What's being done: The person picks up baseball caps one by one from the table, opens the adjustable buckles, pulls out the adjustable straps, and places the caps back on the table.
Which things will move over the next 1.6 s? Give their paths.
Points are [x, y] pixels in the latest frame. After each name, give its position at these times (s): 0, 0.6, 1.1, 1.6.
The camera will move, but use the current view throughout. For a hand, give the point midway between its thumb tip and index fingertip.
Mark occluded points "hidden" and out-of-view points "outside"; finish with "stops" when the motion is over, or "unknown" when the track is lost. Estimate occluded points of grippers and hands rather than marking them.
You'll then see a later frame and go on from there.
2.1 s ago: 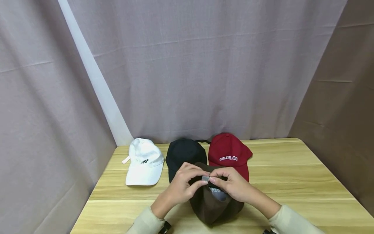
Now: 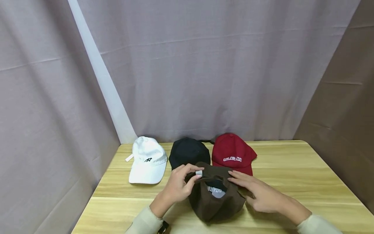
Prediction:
left hand: [207, 173] [206, 173] [194, 163] unknown

